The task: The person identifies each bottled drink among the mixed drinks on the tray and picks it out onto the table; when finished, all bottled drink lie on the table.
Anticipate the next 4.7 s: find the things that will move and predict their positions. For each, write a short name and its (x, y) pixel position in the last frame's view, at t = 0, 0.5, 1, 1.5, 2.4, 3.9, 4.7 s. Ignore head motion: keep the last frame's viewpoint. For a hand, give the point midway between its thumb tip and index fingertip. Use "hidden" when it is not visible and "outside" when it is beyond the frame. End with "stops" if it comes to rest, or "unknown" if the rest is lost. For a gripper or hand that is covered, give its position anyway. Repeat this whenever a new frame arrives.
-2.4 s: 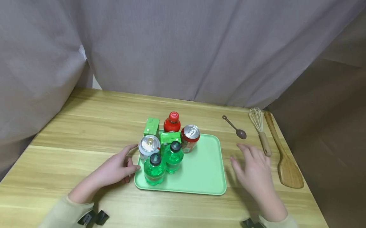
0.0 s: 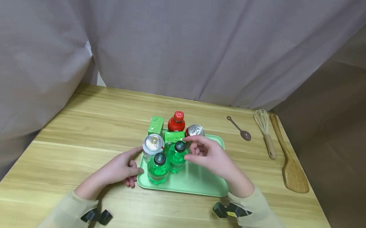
green plastic bottle with black cap: (177, 157) (177, 157) (177, 157) (177, 157) (178, 156) (186, 158) (191, 157)
right hand: (191, 149) (186, 150) (183, 150) (182, 150) (181, 149) (191, 149) (197, 149)

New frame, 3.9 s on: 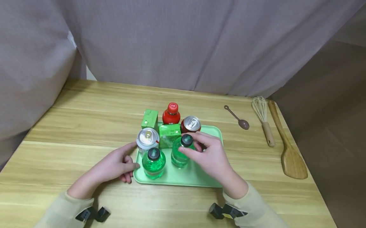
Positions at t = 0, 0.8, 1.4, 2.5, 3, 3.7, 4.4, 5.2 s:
green plastic bottle with black cap: (182, 152) (187, 151) (195, 154) (205, 152) (211, 148) (219, 143) (228, 136) (238, 131)
right hand: (187, 143) (193, 142) (200, 145) (211, 143) (220, 141) (228, 133) (239, 126) (251, 125)

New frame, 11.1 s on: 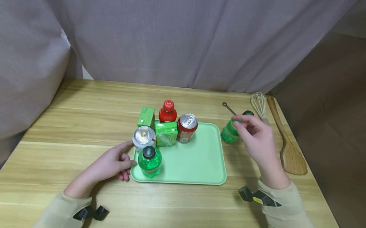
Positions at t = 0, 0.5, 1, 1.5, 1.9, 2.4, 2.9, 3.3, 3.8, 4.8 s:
right hand: (240, 120) (236, 122) (227, 127) (221, 129) (215, 127) (207, 127) (195, 128) (182, 133) (164, 150) (150, 157)

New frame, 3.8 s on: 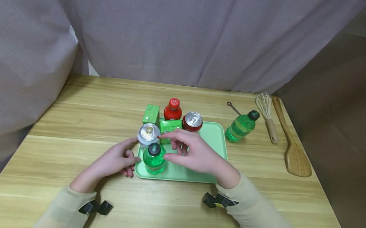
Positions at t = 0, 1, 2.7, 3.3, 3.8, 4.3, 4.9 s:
green plastic bottle with black cap: (154, 158) (155, 159) (169, 161) (183, 162) (191, 157) (200, 152) (221, 141)
right hand: (169, 148) (155, 155) (168, 155) (185, 154) (196, 149) (206, 144) (230, 132)

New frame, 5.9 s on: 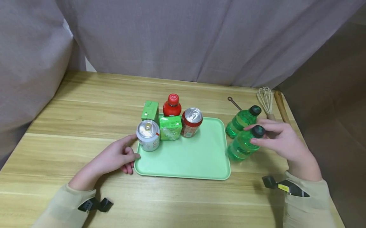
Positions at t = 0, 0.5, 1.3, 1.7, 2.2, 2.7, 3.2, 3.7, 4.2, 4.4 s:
right hand: (255, 135) (256, 134) (261, 135) (272, 127) (254, 132) (249, 134) (223, 135) (202, 106) (187, 103) (183, 99)

